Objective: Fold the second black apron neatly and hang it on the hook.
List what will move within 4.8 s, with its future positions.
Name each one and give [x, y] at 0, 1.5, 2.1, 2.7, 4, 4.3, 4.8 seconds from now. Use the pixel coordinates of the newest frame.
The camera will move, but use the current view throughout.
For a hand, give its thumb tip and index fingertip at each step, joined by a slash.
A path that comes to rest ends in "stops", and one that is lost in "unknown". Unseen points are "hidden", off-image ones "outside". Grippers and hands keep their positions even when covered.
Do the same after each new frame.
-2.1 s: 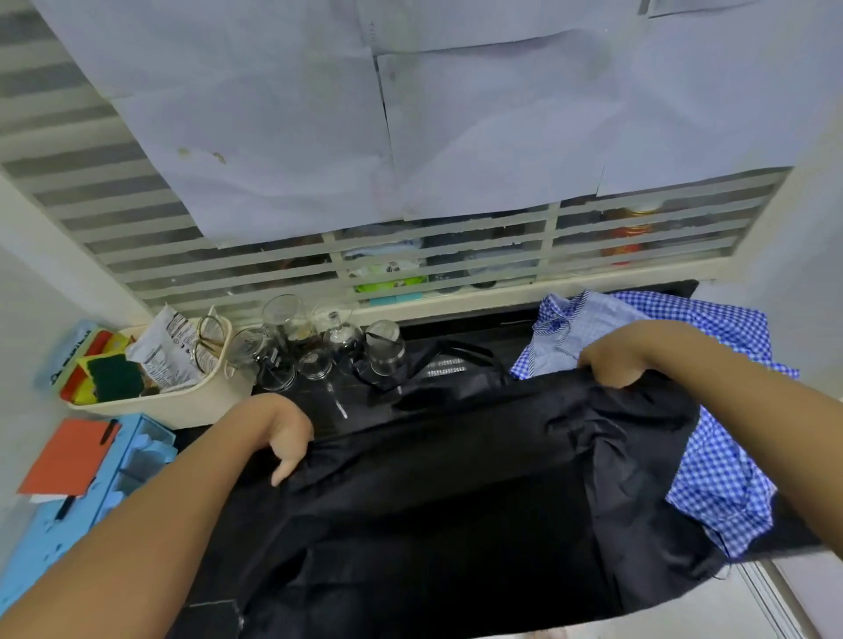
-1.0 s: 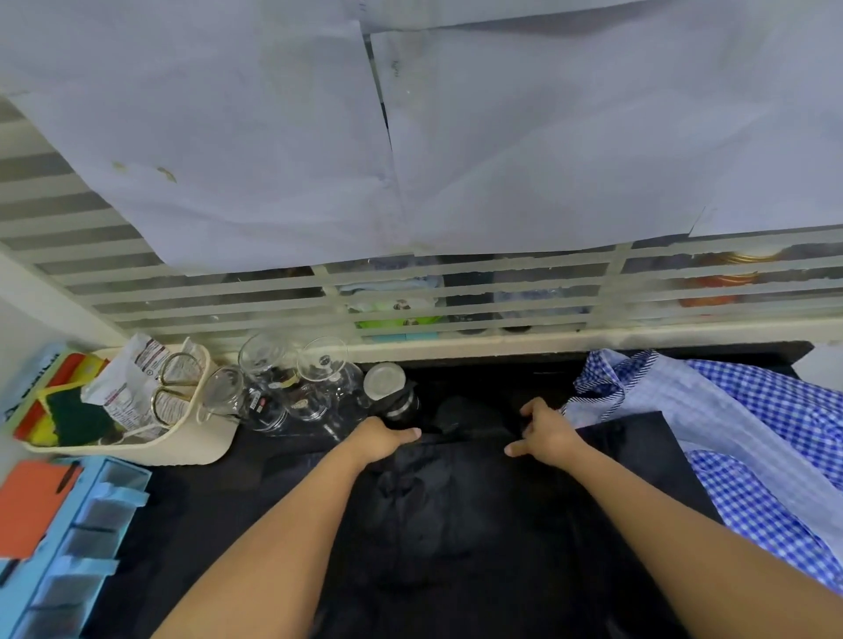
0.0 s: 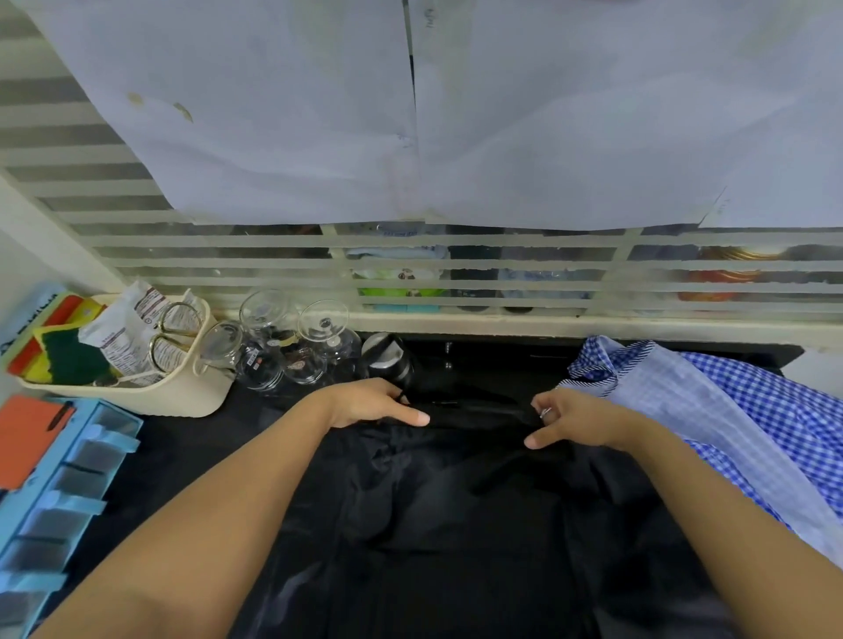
black apron with gold cooking print: [468, 520] [477, 517] [482, 504] [485, 490] [461, 537] [470, 541] [483, 538]
left hand: [432, 428]/[417, 419] [404, 426]/[390, 404] [413, 402]/[407, 399] [416, 415]/[410, 389] [554, 631]/[505, 533] outside/[505, 537] outside/[511, 538]
right hand: [525, 446]/[540, 434] [525, 429]/[524, 413] [522, 412]/[531, 409] [523, 399]/[538, 396] outside outside outside

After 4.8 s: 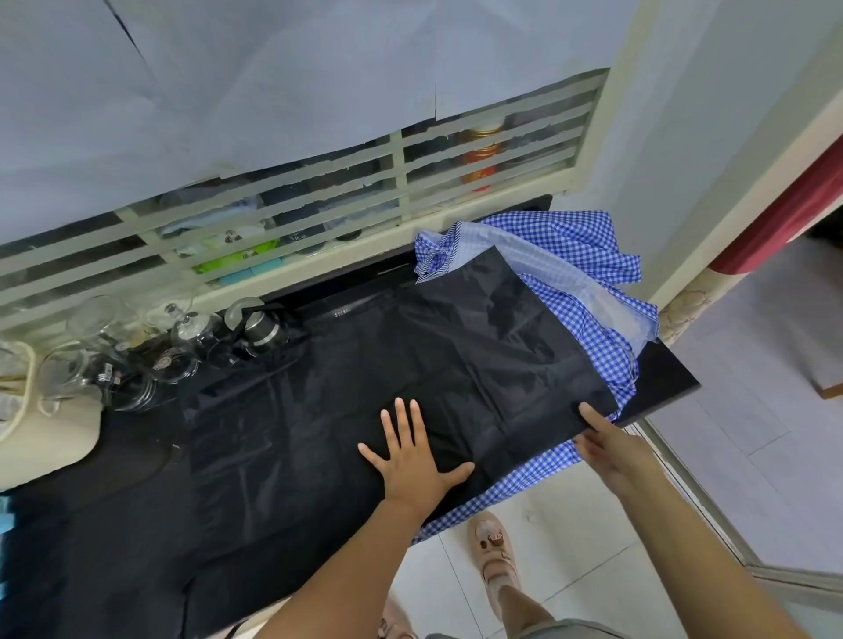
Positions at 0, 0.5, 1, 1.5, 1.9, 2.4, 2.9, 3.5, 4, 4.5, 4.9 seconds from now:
black apron with gold cooking print: [382, 411] [420, 394] [413, 397] [413, 401] [416, 403] [398, 406] [389, 427] [375, 406] [363, 378] [368, 378] [372, 377]
left hand: [472, 461]/[405, 403] [486, 463]/[449, 405] [421, 438]/[388, 392] [394, 428]/[365, 385] [391, 407]/[364, 369] [432, 493]/[416, 421] [338, 557]/[356, 490] [175, 532]/[218, 536] [186, 416]/[180, 426] [209, 403]/[193, 414] [207, 404]/[193, 418]
right hand: [574, 411]/[576, 421] [595, 356]/[589, 353] [596, 336]/[583, 336] [521, 427]/[521, 421] [517, 453]/[529, 459] [489, 452]/[492, 459] [562, 430]/[568, 428] [602, 366]/[598, 375] [515, 262]/[494, 279] [502, 273]/[482, 295] [401, 346]/[409, 320]

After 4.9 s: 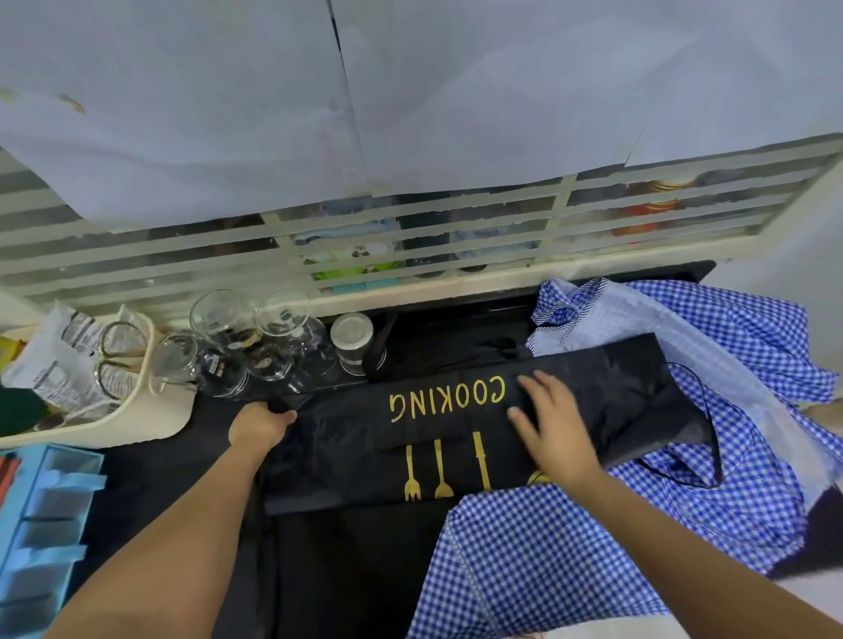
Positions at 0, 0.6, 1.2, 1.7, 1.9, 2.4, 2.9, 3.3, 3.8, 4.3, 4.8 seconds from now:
black apron with gold cooking print: [468, 432] [473, 426] [469, 421] [529, 566] [522, 553] [496, 509] [505, 504] [503, 504] [532, 523] [544, 491] [612, 480]
left hand: [294, 413]/[277, 421] [418, 504]/[414, 451] [342, 469]/[350, 451] [318, 550]/[332, 528] [334, 530]/[328, 524] [314, 472]/[307, 477] [291, 491]/[265, 537] [302, 565]/[297, 563] [359, 546]/[371, 527] [367, 452]/[384, 429] [542, 462]/[516, 436]
right hand: [511, 411]/[522, 379] [523, 463]/[474, 424] [605, 416]/[577, 396] [739, 496]/[716, 473] [700, 488]/[688, 470] [634, 387]/[619, 372] [433, 524]/[416, 479] [413, 553]/[419, 518] [355, 611]/[388, 501] [467, 518]/[459, 515] [647, 469]/[651, 505]

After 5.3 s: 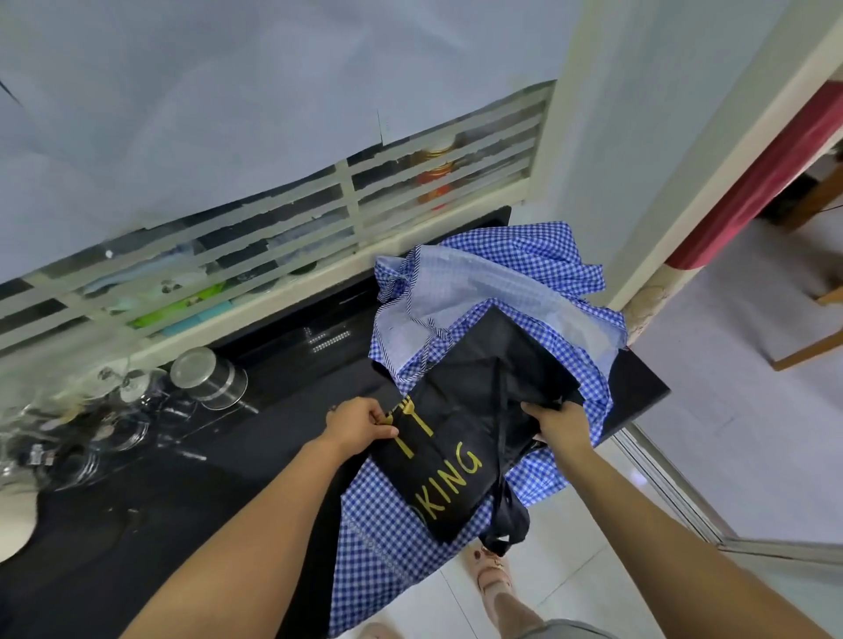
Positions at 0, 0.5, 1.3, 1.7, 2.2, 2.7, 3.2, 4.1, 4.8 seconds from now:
black apron with gold cooking print: [472, 415] [471, 424] [347, 439] [306, 475] [246, 500] [330, 468] [352, 455] [361, 457] [390, 452]
left hand: [398, 432]/[382, 428] [398, 446]/[369, 441] [262, 436]/[263, 435] [245, 512]/[245, 510] [160, 556]/[159, 549] [290, 543]/[297, 522] [288, 515]/[299, 513] [316, 530]/[343, 529] [342, 488]/[343, 501]
right hand: [520, 406]/[535, 400] [525, 423]/[544, 419] [389, 444]/[423, 456] [394, 415]/[398, 432] [403, 425]/[411, 430] [378, 268]/[409, 261] [402, 435]/[411, 454] [395, 526]/[380, 476] [438, 471]/[467, 489]

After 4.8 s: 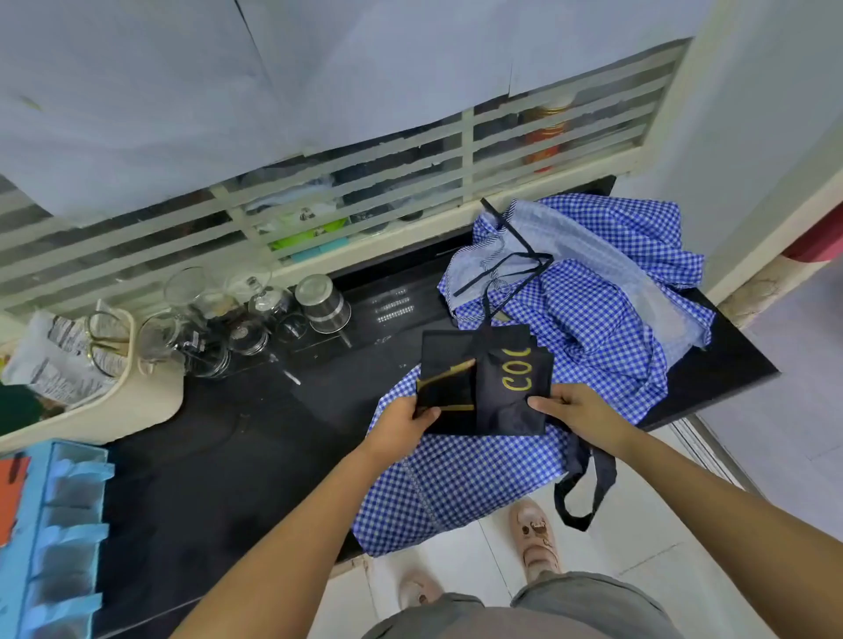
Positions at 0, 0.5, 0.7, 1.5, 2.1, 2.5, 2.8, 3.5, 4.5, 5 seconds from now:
black apron with gold cooking print: [482, 382] [482, 375] [484, 374] [486, 360] [498, 347] [498, 349] [488, 326] [386, 301] [360, 278] [342, 291]
left hand: [435, 407]/[433, 420] [437, 375]/[429, 386] [436, 379]/[418, 369] [450, 388]/[456, 377] [470, 364]/[483, 314] [480, 361]/[493, 323] [477, 322]/[476, 323] [379, 298]/[403, 300] [344, 277]/[371, 273] [333, 289]/[343, 278]
right hand: [526, 404]/[553, 425] [530, 372]/[541, 391] [531, 372]/[546, 389] [523, 382]/[514, 380] [524, 338]/[542, 342] [541, 374]/[543, 361] [567, 310]/[574, 312] [392, 355]/[360, 321] [346, 287]/[376, 295] [370, 337]/[337, 291]

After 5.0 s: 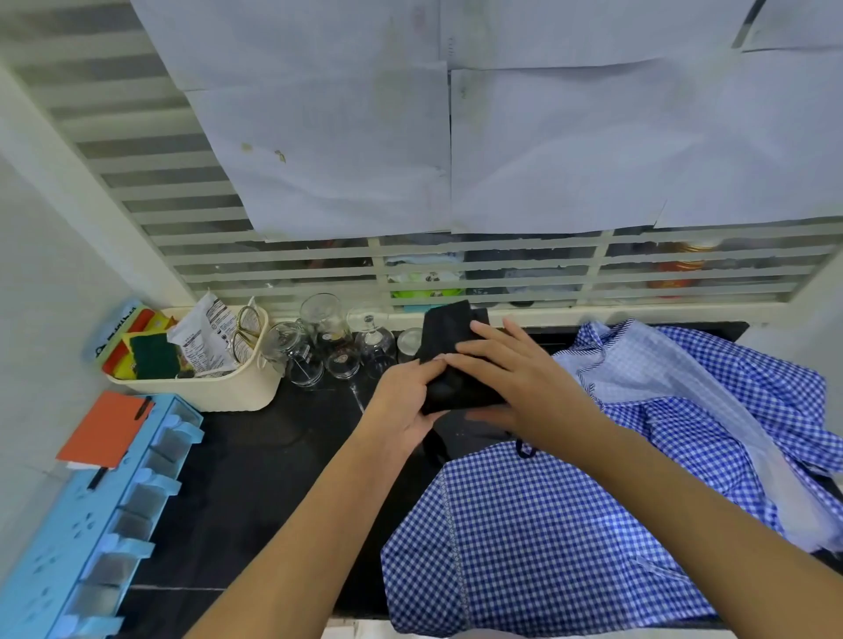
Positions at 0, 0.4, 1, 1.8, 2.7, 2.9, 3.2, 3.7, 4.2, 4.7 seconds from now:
black apron with gold cooking print: [454, 362] [478, 404] [488, 391] [497, 389] [475, 454] [468, 442] [472, 466] [456, 427] [466, 444] [468, 451]
left hand: [447, 358]/[459, 351] [468, 375]/[492, 382] [472, 385]/[507, 372] [483, 376]/[489, 347] [470, 449]/[482, 421] [460, 443]/[471, 411] [467, 453]/[480, 422] [451, 414]/[457, 404] [460, 447]/[464, 417] [479, 463]/[480, 423]
right hand: [466, 412]/[451, 361] [479, 434]/[463, 395] [474, 394]/[496, 404] [493, 368]/[517, 375] [524, 403]/[530, 416] [534, 418]/[546, 448] [501, 478]/[472, 405] [491, 439]/[497, 437] [523, 411]/[506, 409] [472, 441]/[504, 447]

